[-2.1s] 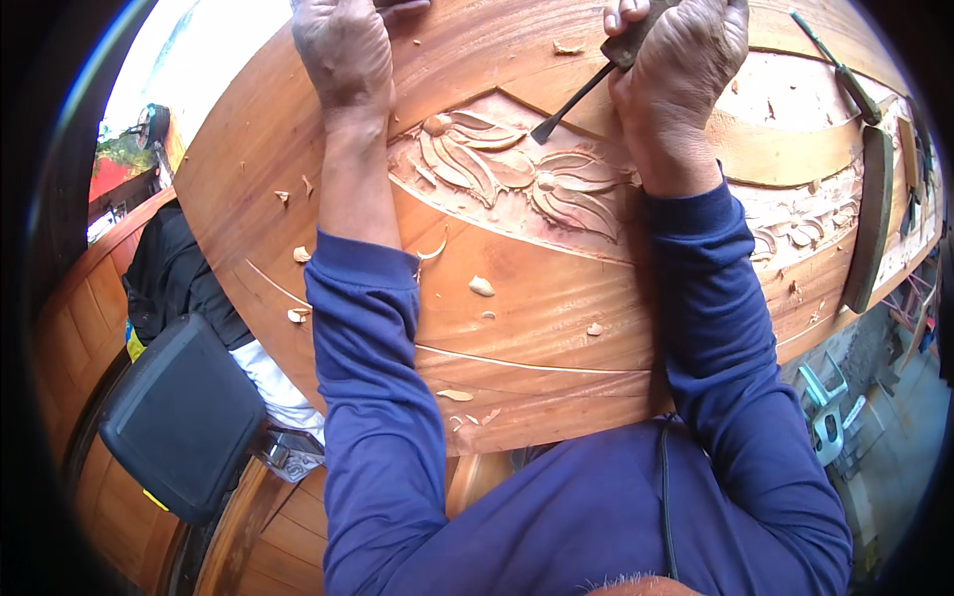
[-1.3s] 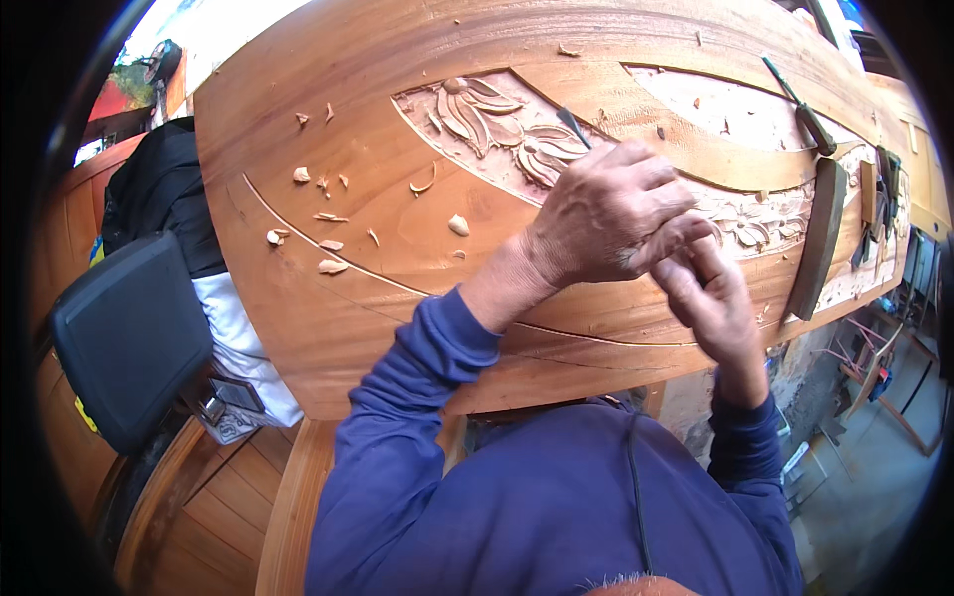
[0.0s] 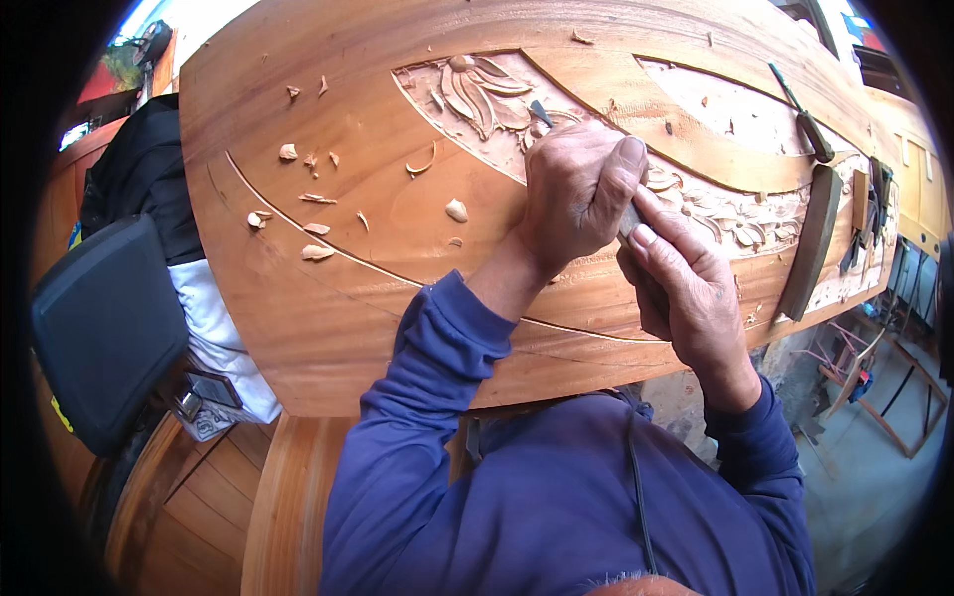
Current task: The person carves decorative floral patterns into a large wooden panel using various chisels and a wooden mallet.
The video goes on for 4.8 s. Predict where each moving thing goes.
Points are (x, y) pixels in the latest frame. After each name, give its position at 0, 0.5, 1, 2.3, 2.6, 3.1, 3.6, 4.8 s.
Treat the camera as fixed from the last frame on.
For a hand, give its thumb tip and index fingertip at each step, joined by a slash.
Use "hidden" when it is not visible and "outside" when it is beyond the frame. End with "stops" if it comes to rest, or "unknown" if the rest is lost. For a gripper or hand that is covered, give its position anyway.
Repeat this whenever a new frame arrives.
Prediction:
bent chisel with dark wooden handle: (619, 213) (612, 209) (587, 208) (597, 205) (631, 200) (612, 213) (630, 192) (587, 15)
left hand: (640, 149)/(622, 187) (628, 140)/(621, 179) (589, 154)/(599, 156) (618, 141)/(614, 178) (659, 163)/(636, 166) (638, 157)/(618, 175) (518, 97)/(517, 68) (381, 59)/(396, 44)
right hand: (640, 240)/(621, 202) (630, 223)/(608, 188) (594, 241)/(573, 190) (616, 224)/(595, 184) (653, 210)/(633, 173) (635, 227)/(612, 191) (661, 266)/(657, 211) outside

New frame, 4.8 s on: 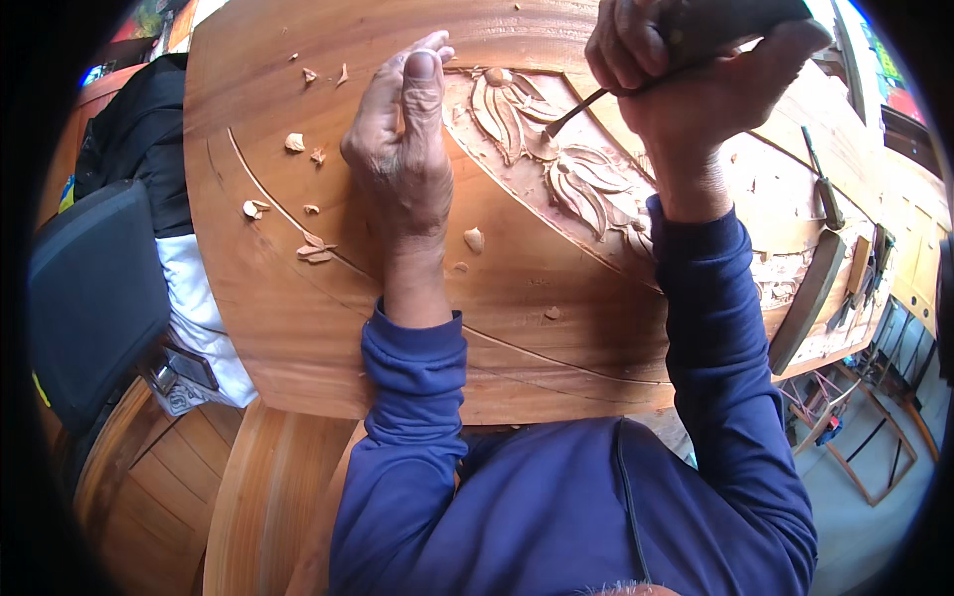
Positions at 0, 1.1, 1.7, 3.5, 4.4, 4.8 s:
bent chisel with dark wooden handle: (656, 60) (575, 64) (635, 51) (604, 157) (725, 116) (686, 70)
left hand: (418, 58)/(435, 41) (368, 62)/(412, 32) (353, 54)/(396, 22) (353, 40)/(405, 18) (360, 46)/(403, 23) (352, 34)/(396, 18)

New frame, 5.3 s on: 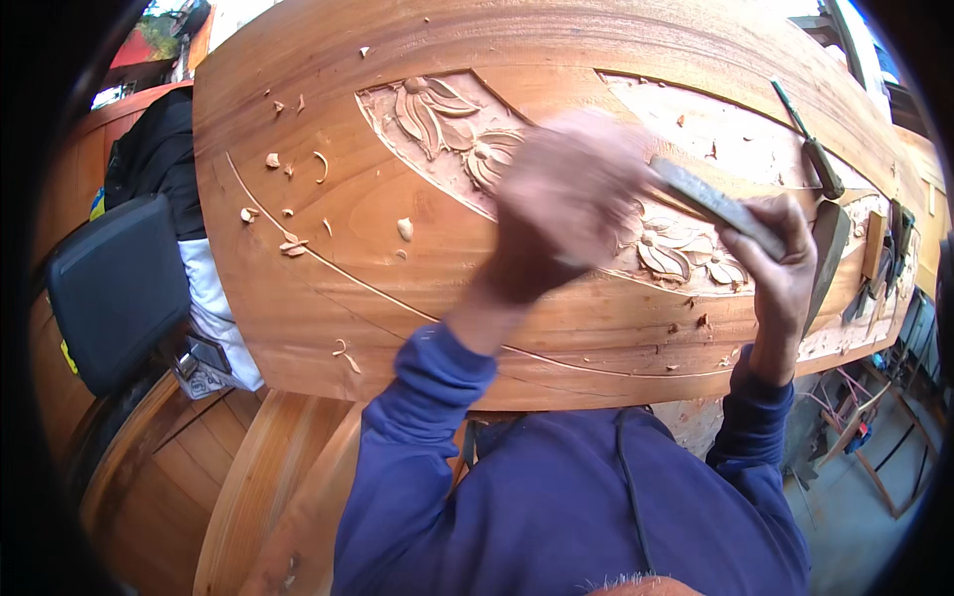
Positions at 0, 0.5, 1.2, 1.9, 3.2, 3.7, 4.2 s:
bent chisel with dark wooden handle: (663, 176) (659, 223) (648, 226) (631, 216) (637, 229) (627, 218) (655, 207)
left hand: (625, 167)/(622, 146) (693, 196)/(661, 204) (666, 164)/(637, 205) (629, 145)/(623, 187) (664, 195)/(647, 213) (647, 187)/(635, 209) (689, 190)/(667, 194)
right hand: (727, 235)/(738, 200) (689, 257)/(677, 215) (707, 260)/(688, 224) (722, 248)/(700, 246) (674, 268)/(659, 246) (665, 260)/(653, 236) (693, 245)/(678, 227)

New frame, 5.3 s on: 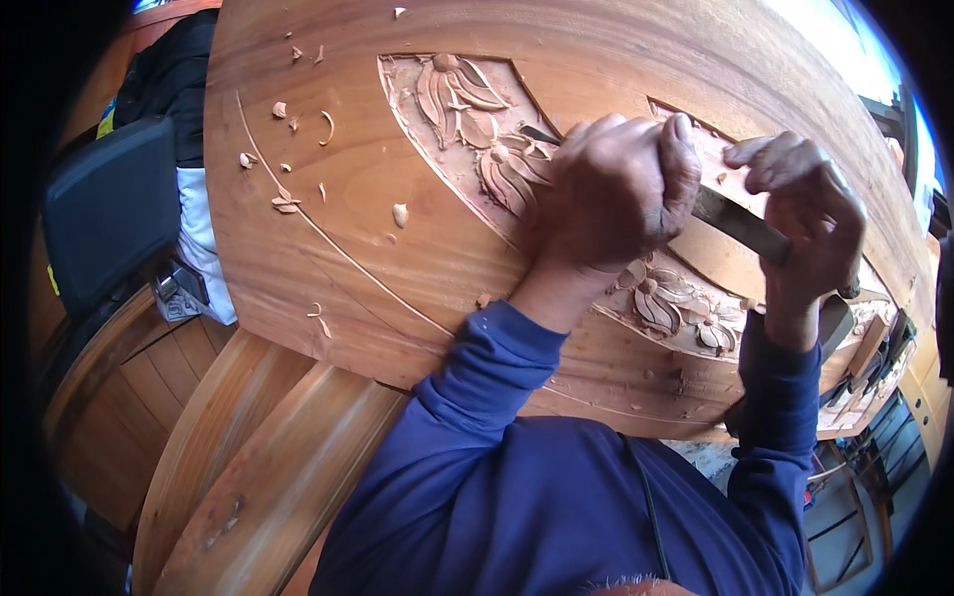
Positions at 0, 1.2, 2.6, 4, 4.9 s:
bent chisel with dark wooden handle: (678, 191) (698, 269) (513, 31) (517, 53) (516, 52)
left hand: (680, 124)/(661, 170) (704, 251)/(683, 220) outside outside outside
right hand: (829, 193)/(788, 186) (771, 349)/(776, 258) outside outside outside

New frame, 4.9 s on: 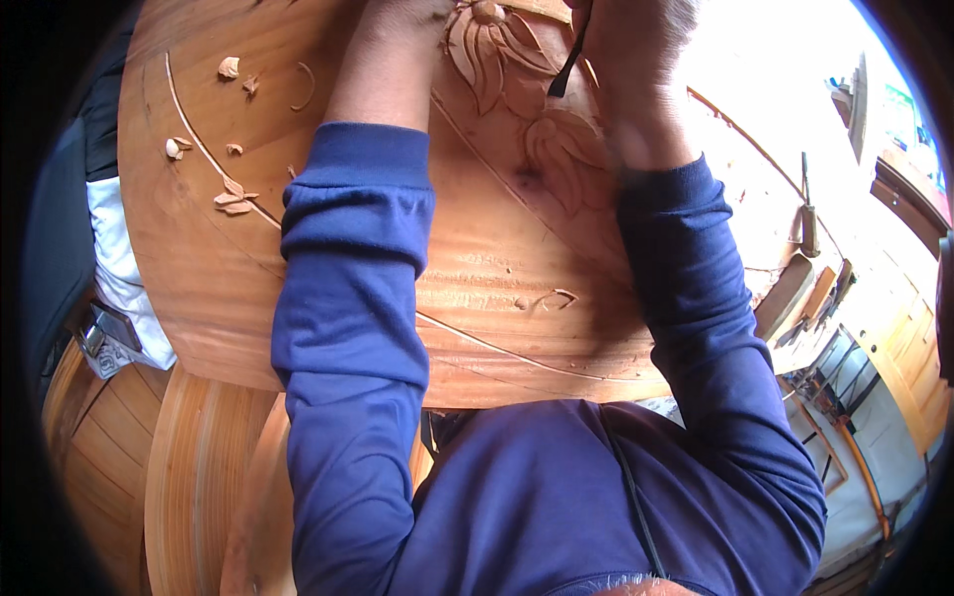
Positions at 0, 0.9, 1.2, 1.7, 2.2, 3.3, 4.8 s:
bent chisel with dark wooden handle: (586, 18) (609, 17) (592, 22) (663, 48) (642, 17) (753, 155) (533, 33)

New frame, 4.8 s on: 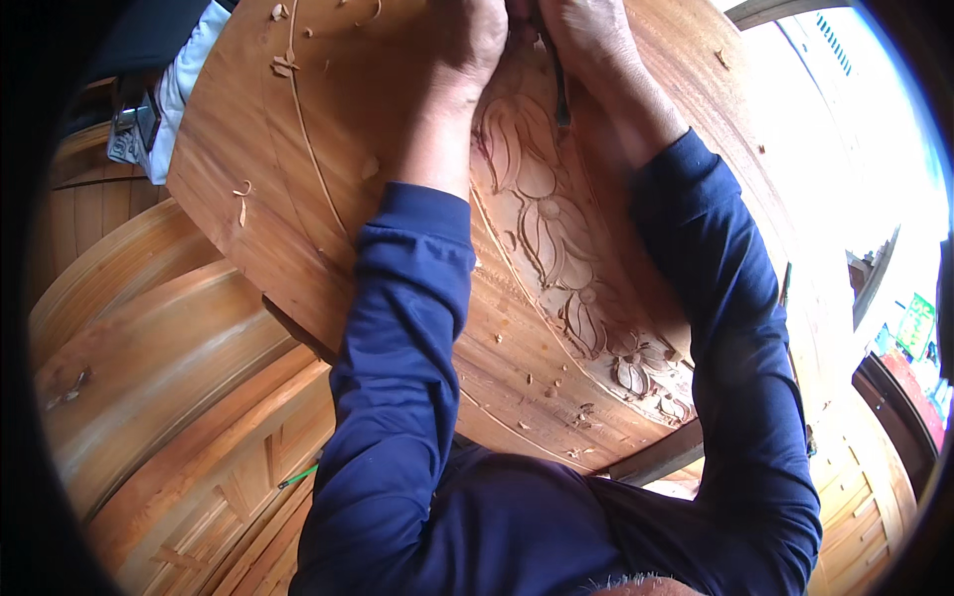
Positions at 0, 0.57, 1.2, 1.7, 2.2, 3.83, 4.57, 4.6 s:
bent chisel with dark wooden handle: (546, 37) (571, 66) (564, 109) (574, 123) (586, 142) (730, 139) (595, 84) (598, 85)
right hand: outside outside outside outside (541, 10)/outside (810, 81)/(786, 62) outside outside

